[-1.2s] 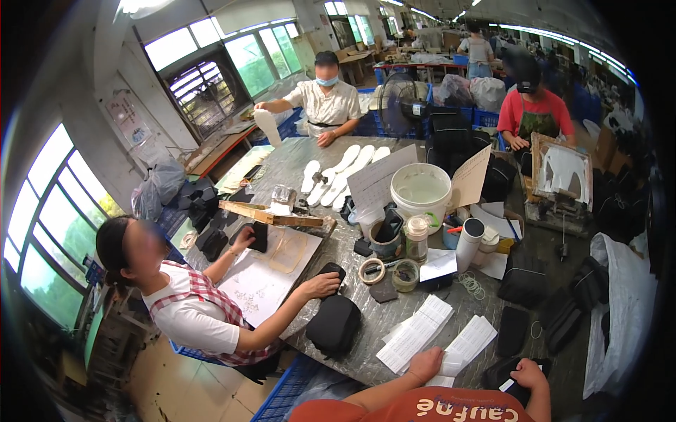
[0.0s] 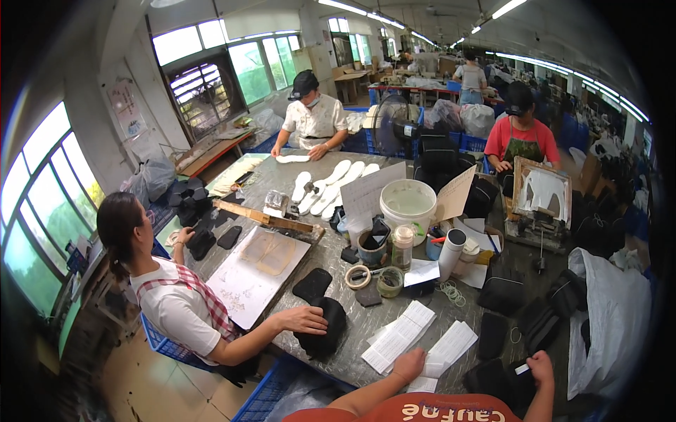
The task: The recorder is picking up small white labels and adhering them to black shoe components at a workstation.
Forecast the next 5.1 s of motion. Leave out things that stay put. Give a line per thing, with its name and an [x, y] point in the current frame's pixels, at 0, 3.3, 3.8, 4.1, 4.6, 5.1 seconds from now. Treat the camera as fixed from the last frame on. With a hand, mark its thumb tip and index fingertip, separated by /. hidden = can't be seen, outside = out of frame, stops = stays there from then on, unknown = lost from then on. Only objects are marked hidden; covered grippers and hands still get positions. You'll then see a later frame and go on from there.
white label backing sheet: [423, 384] [415, 377] [421, 367] stops

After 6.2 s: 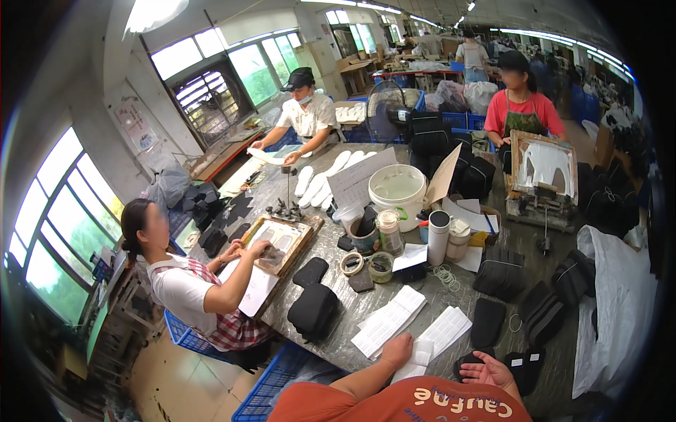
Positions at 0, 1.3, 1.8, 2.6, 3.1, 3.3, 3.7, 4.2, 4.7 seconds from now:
white label backing sheet: [415, 361] [414, 292] [383, 373] [416, 368] [417, 368] [418, 367] [415, 366] [421, 361] [423, 362]
left hand: [411, 340]/[407, 342] [391, 267]/[394, 268] [401, 350]/[399, 350] [419, 352]/[414, 352] stops
right hand: [487, 360]/[475, 355] [462, 299]/[459, 260] [454, 387]/[461, 360] [459, 381]/[463, 357] [460, 380]/[464, 357] unknown

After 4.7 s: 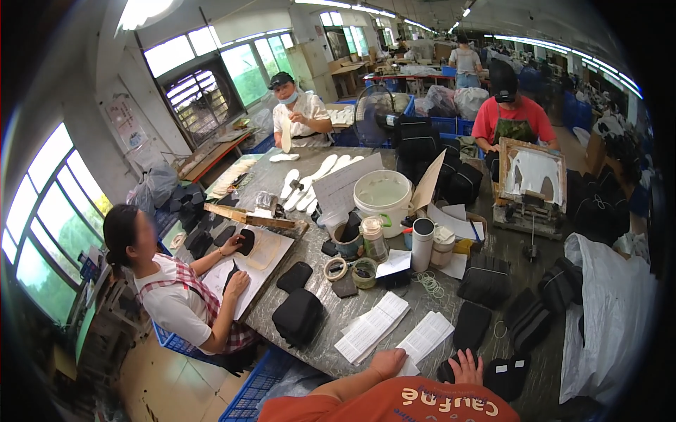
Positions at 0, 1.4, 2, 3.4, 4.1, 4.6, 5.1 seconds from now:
white label backing sheet: [408, 368] [392, 377] [410, 380] [395, 383] [393, 381] [425, 401] [437, 389]
small white label: hidden hidden hidden [455, 370] [455, 368] [503, 367] [503, 367]
black shoe piece: [452, 370] [452, 370] [452, 370] [452, 370] [452, 370] [461, 377] [501, 381]
left hand: [406, 358]/[400, 358] [401, 352]/[398, 353] [412, 373]/[418, 354] [434, 393]/[436, 389] [437, 392]/[438, 387] [430, 394]/[427, 391] [441, 373]/[435, 376]
right hand: [445, 386]/[450, 363] [429, 375]/[435, 362] [419, 386]/[426, 374] [460, 366]/[460, 367] [459, 366]/[470, 358] [467, 360]/[474, 362] [449, 389]/[454, 386]

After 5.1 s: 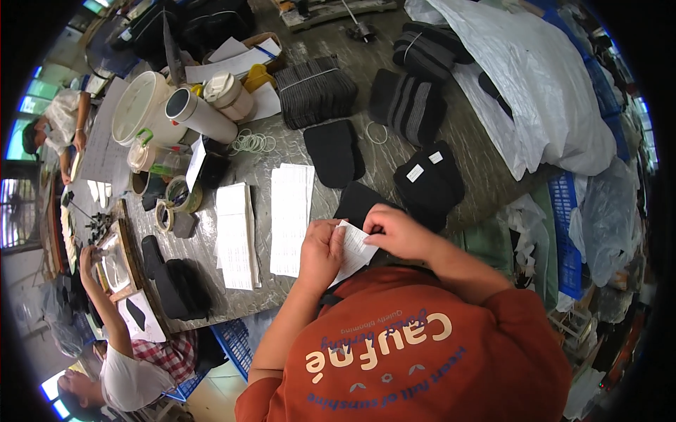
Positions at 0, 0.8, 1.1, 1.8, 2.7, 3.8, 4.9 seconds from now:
white label backing sheet: [353, 250] [305, 266] [305, 266] [303, 266] [358, 248] [306, 266] [310, 272]
small white label: hidden [360, 205] [357, 208] [357, 206] [414, 169] stops
small white label: hidden hidden hidden hidden hidden [355, 211] [423, 171]
black shoe piece: hidden hidden hidden hidden [357, 212] [357, 212] [376, 222]
left hand: [341, 231]/[339, 238] [359, 251]/[351, 245] [360, 252]/[351, 247] [360, 250]/[353, 244] [347, 234]/[344, 240] [361, 252]/[353, 248] [359, 254]/[360, 242]
right hand: [366, 241]/[369, 234] [361, 201]/[363, 201] [360, 204]/[362, 202] [359, 202]/[365, 186] [366, 237]/[367, 230] [360, 206]/[363, 205] [374, 194]/[381, 191]

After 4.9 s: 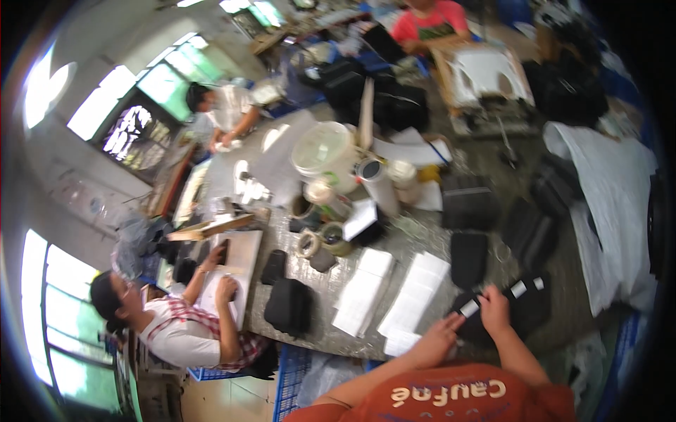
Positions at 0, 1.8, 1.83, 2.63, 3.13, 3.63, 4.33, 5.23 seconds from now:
white label backing sheet: [402, 344] [420, 336] [420, 338] [407, 342] [404, 349] [389, 344] [386, 344] [384, 339]
black shoe piece: [476, 320] [525, 304] stops
small white label: hidden [430, 313] [430, 314] [421, 320] [470, 297] [457, 311] [455, 309] [509, 294]
left hand: [448, 344]/[452, 335] [425, 319]/[414, 324] [425, 319]/[413, 325] [414, 321]/[404, 327] [416, 328]/[407, 329] [438, 351]/[434, 343] [438, 347]/[437, 339] [432, 345]/[430, 339]
right hand: [479, 299]/[485, 299] [434, 317]/[434, 313] [434, 317]/[433, 313] [426, 323]/[428, 322] [474, 303]/[475, 302] [463, 307]/[465, 308] [459, 306]/[463, 304] [468, 295]/[476, 294]

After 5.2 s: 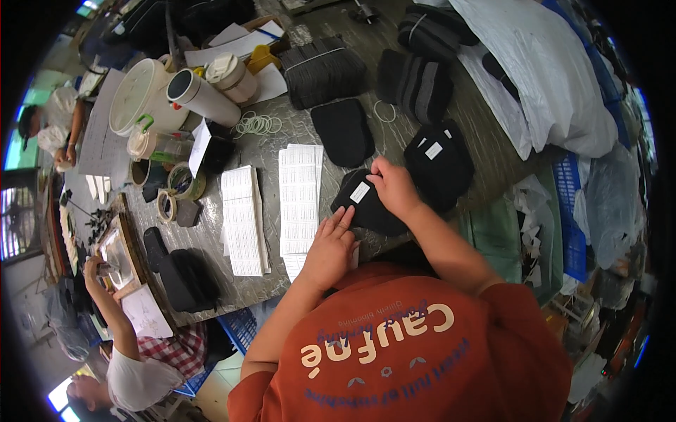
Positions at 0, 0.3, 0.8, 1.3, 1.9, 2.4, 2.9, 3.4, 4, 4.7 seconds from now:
white label backing sheet: [298, 267] [350, 262] [334, 235] [332, 250] [359, 255] [360, 253] [361, 257] [353, 242] [357, 257] [359, 252]
black shoe piece: [370, 205] [431, 175] [431, 177] [431, 177] [431, 177] [431, 177] [431, 177] hidden hidden hidden
small white label: hidden hidden hidden [356, 206] [354, 206] [353, 204] [415, 166] stops
black shoe piece: hidden [366, 210] [366, 210] [366, 210] [366, 210] [366, 210] [366, 214] [429, 174] stops
left hand: [353, 249]/[347, 244] [347, 237]/[342, 237] [327, 219]/[323, 218] [328, 232]/[319, 237] [354, 248]/[349, 242] [354, 247]/[351, 239] [355, 251]/[350, 245] [344, 230]/[342, 227] [354, 251]/[347, 247] [354, 249]/[351, 245]
right hand: [368, 180]/[377, 175] [421, 154]/[428, 143] [346, 235]/[348, 221] [362, 210]/[365, 204] [357, 199]/[359, 198] [357, 198]/[362, 187] [361, 191]/[368, 186] [404, 176]/[406, 165] [357, 202]/[359, 202] [355, 202]/[358, 194]

